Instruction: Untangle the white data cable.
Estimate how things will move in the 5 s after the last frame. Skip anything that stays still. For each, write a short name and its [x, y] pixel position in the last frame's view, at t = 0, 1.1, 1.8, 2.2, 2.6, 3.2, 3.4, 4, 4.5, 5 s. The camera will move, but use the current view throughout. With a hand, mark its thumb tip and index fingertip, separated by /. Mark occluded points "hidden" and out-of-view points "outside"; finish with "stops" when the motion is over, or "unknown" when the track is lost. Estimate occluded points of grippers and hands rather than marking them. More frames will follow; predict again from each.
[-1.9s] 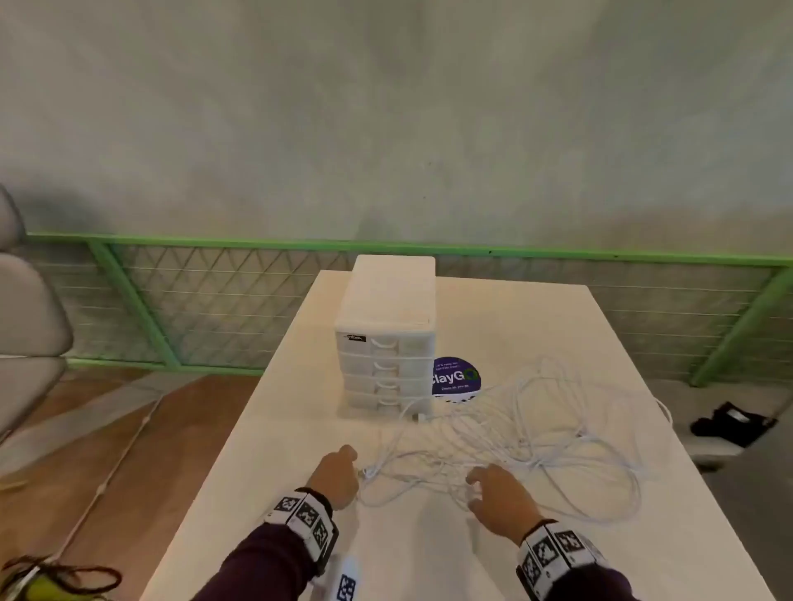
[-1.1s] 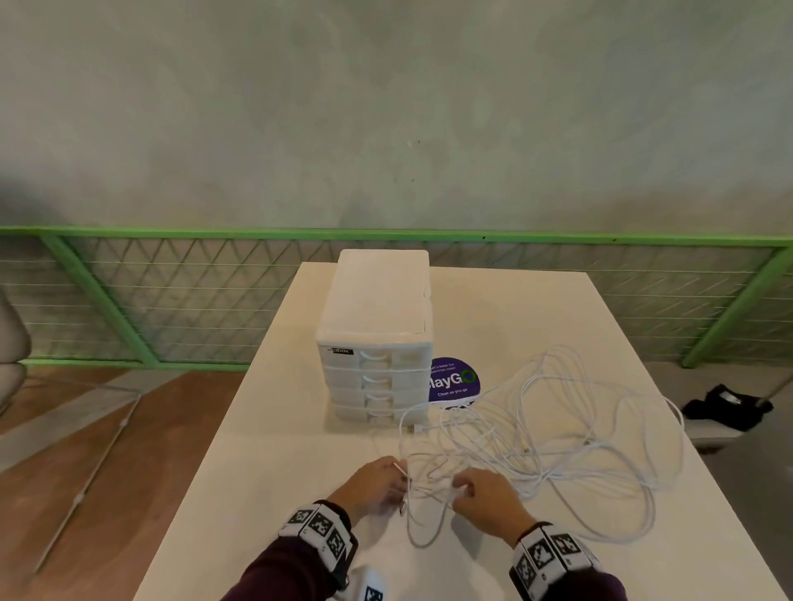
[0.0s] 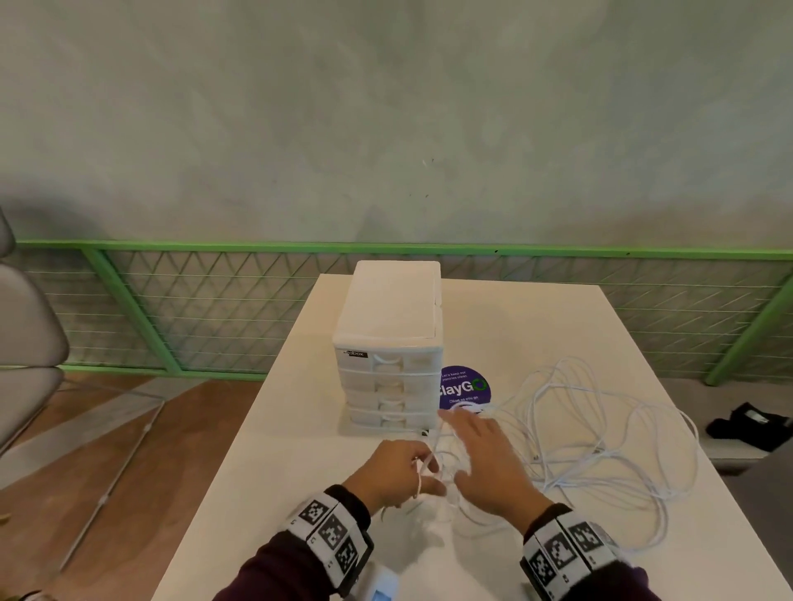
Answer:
white data cable bundle: [545, 468] [524, 472] [520, 469] [512, 486] [529, 474] [510, 466] [513, 465] [531, 480] [516, 452] [506, 441]
left hand: [447, 484]/[437, 468] [404, 424]/[406, 422] [451, 398]/[451, 407] [465, 451]/[453, 455] [538, 541]/[519, 545] [482, 440]/[475, 441] [498, 385]/[491, 376] [451, 464]/[449, 457] [476, 334]/[474, 346] [464, 308]/[478, 308]
right hand: [456, 466]/[438, 414] [466, 418]/[463, 435] [465, 406]/[468, 421] [476, 411]/[467, 413] [498, 396]/[491, 406] [469, 368]/[464, 377] [484, 361]/[481, 376] [515, 401]/[511, 414] [509, 358]/[501, 363] [497, 328]/[486, 346]

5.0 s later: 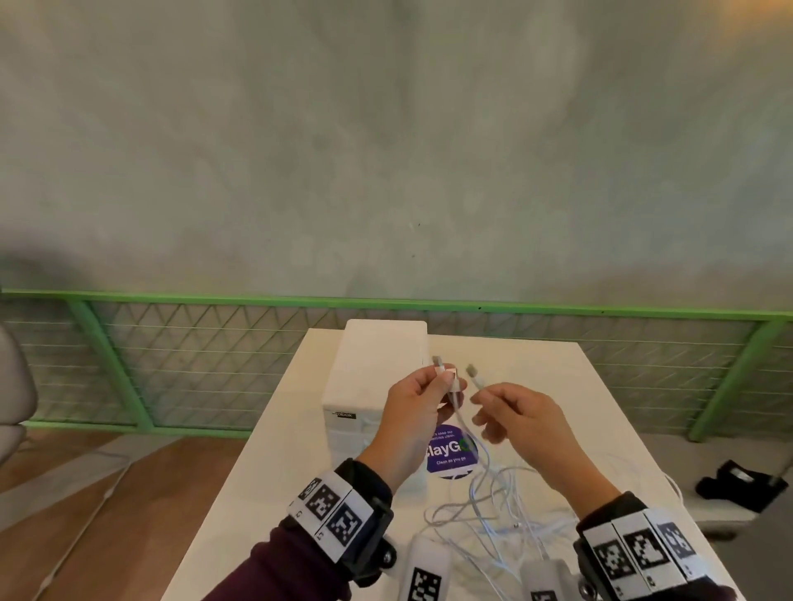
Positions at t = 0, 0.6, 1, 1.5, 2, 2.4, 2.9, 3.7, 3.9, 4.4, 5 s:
white data cable bundle: [493, 508] [480, 498] [467, 484] [522, 461] [537, 380] [470, 416] [482, 413] [376, 363] [357, 366] [397, 394] [486, 486]
left hand: [450, 372]/[462, 373] [451, 368]/[469, 373] [373, 323]/[396, 338] [290, 256]/[315, 279] [305, 270]/[320, 297] [365, 261]/[381, 290] [242, 180]/[270, 198] [259, 202]/[292, 220] [219, 206]/[251, 218] [175, 356]/[180, 366] [435, 421]/[439, 434]
right hand: [480, 392]/[470, 410] [458, 373]/[445, 390] [443, 428]/[428, 417] [517, 457]/[516, 457] [564, 315]/[558, 339] [476, 325]/[463, 352] [517, 412]/[545, 428] [417, 496]/[395, 387] [334, 529]/[329, 492] [464, 404]/[504, 426] [454, 453]/[431, 418]

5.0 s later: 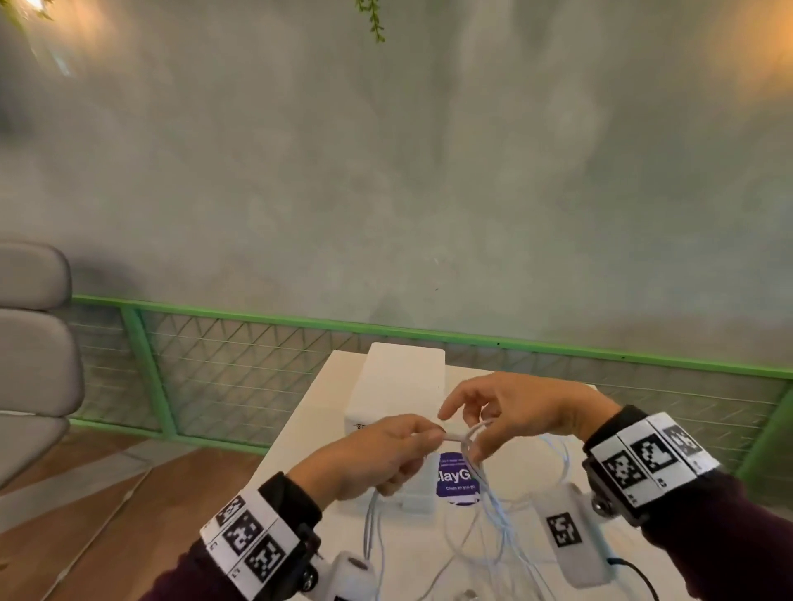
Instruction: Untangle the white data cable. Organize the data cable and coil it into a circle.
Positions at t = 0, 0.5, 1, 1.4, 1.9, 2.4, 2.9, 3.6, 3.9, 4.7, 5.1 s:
white data cable bundle: [486, 489] [474, 479] [453, 436] [410, 385] [398, 399] [386, 442] [402, 433] [453, 361] [468, 383] [442, 358] [475, 400]
left hand: [444, 428]/[447, 443] [433, 416]/[434, 439] [434, 412]/[443, 439] [380, 385]/[395, 405] [403, 355]/[404, 373] [407, 363]/[413, 392] [291, 329]/[308, 353] [269, 345]/[278, 338] [421, 394]/[392, 335] [428, 371]/[420, 383] [469, 308]/[467, 320]
right hand: [459, 456]/[440, 425] [454, 394]/[451, 400] [453, 342]/[456, 348] [528, 291]/[534, 295] [472, 361]/[470, 345] [404, 370]/[409, 395] [545, 467]/[564, 463] [587, 329]/[581, 357] [510, 256]/[492, 288] [742, 196]/[699, 229] [561, 279]/[574, 268]

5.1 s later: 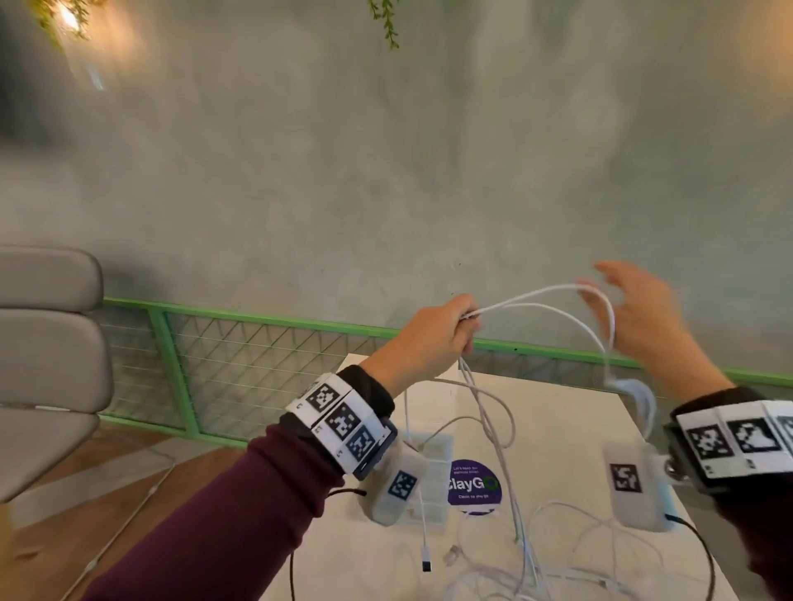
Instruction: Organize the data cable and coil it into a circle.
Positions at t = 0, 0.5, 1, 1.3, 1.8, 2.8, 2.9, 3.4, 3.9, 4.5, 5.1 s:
white data cable bundle: [483, 409] [449, 395] [513, 322] [511, 369] [455, 370] [482, 584] [477, 588] [507, 589] [518, 564] [479, 476] [447, 379]
left hand: [477, 315]/[476, 326] [463, 299]/[462, 303] [411, 352]/[410, 369] [453, 358]/[455, 377] [445, 389]/[453, 403] [450, 462]/[452, 473] [462, 485]/[463, 488] [452, 529]/[452, 535] [456, 529]/[449, 532] [456, 382]/[468, 384] [341, 314]/[354, 328]
right hand: [575, 285]/[589, 273] [514, 345]/[490, 329] [680, 283]/[656, 290] [599, 359]/[607, 300] [489, 319]/[496, 327] [434, 429]/[432, 432] [429, 444]/[432, 469] [498, 491]/[497, 507] [501, 481]/[511, 498] [475, 405]/[466, 417] [465, 394]/[472, 413]

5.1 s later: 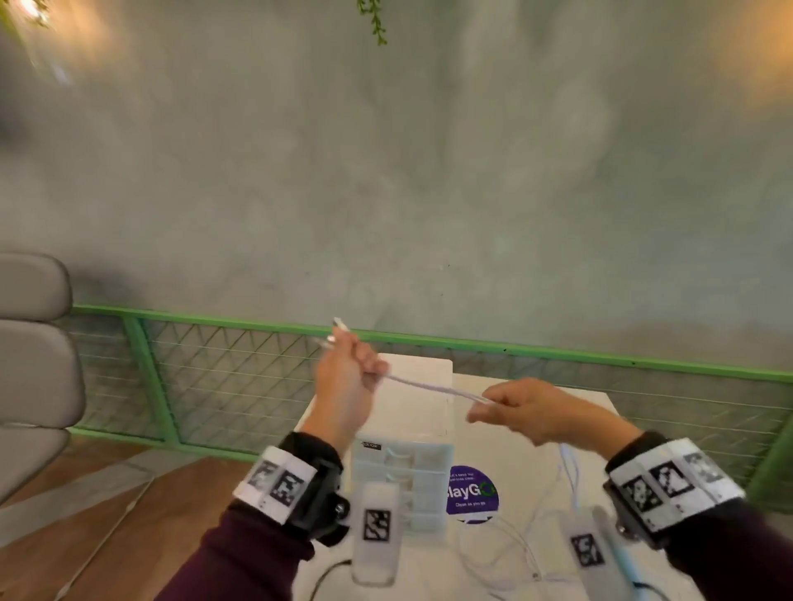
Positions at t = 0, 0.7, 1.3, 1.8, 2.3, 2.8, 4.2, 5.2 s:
white data cable bundle: [452, 393] [458, 373] [456, 327] [495, 365] [489, 358] [475, 348] [399, 369] [421, 445]
left hand: [339, 325]/[353, 341] [334, 363]/[279, 338] [289, 313]/[287, 346] [270, 292]/[281, 323] [466, 355]/[476, 397] [311, 384]/[308, 413] [261, 375]/[245, 414] [413, 413]/[390, 449]
right hand: [471, 407]/[479, 427] [496, 273]/[494, 285] [589, 349]/[600, 353] [747, 427]/[750, 358] [506, 329]/[506, 339] [629, 293]/[634, 306] [665, 336]/[670, 330] [529, 366]/[547, 363]

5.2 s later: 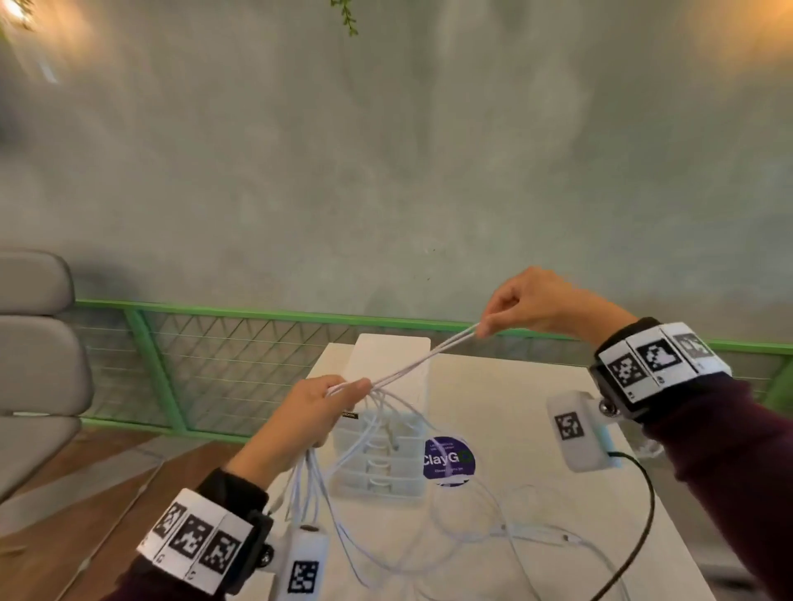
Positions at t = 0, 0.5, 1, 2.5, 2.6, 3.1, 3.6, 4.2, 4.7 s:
white data cable bundle: [372, 403] [243, 392] [257, 385] [345, 374] [324, 378] [184, 354] [273, 375] [204, 363] [357, 413]
left hand: [367, 376]/[346, 407] [236, 365]/[226, 405] [250, 333]/[245, 369] [343, 311]/[327, 341] [330, 316]/[316, 346] [148, 269]/[153, 302] [239, 289]/[253, 321] [148, 313]/[199, 324] [352, 328]/[369, 363]
right hand: [469, 332]/[484, 328] [577, 218]/[594, 215] [575, 276]/[568, 263] [370, 339]/[368, 334] [377, 343]/[376, 347] [546, 332]/[574, 340] [485, 410]/[491, 358] [480, 350]/[470, 359] [364, 414]/[386, 394]

